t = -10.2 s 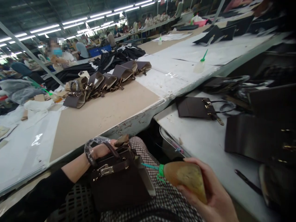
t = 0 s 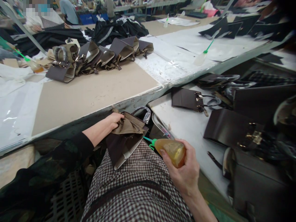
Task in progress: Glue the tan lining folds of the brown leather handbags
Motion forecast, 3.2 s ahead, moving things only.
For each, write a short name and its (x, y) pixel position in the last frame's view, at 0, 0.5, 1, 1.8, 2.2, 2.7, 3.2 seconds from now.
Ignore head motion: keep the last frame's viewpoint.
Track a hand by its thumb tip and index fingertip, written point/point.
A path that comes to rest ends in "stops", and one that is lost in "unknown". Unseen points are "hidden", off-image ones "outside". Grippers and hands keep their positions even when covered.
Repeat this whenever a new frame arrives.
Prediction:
brown leather handbag with tan lining: (126, 137) (126, 138) (125, 135) (123, 129) (117, 127) (116, 128) (113, 130)
amber glue bottle with green nozzle: (169, 150) (163, 157) (151, 164) (169, 157) (161, 156) (153, 155) (159, 153)
right hand: (163, 151)/(176, 140) (157, 158)/(167, 147) (146, 165)/(154, 154) (167, 156)/(170, 149) (156, 158)/(165, 146) (148, 157)/(155, 145) (153, 155)/(163, 143)

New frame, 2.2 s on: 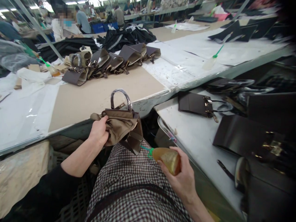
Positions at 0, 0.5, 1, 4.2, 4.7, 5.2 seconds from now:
brown leather handbag with tan lining: (124, 128) (123, 129) (120, 131) (114, 154) (114, 154) (111, 152)
amber glue bottle with green nozzle: (166, 158) (159, 158) (165, 156) (153, 170) (168, 164) (153, 153)
left hand: (109, 116)/(109, 115) (107, 117)/(108, 117) (104, 119)/(105, 119) (100, 157)/(101, 150) (98, 157)/(101, 149) (97, 155)/(98, 146)
right hand: (161, 160)/(171, 149) (153, 159)/(161, 148) (159, 157)/(169, 146) (151, 166)/(154, 164) (164, 161)/(167, 155) (153, 149)/(150, 145)

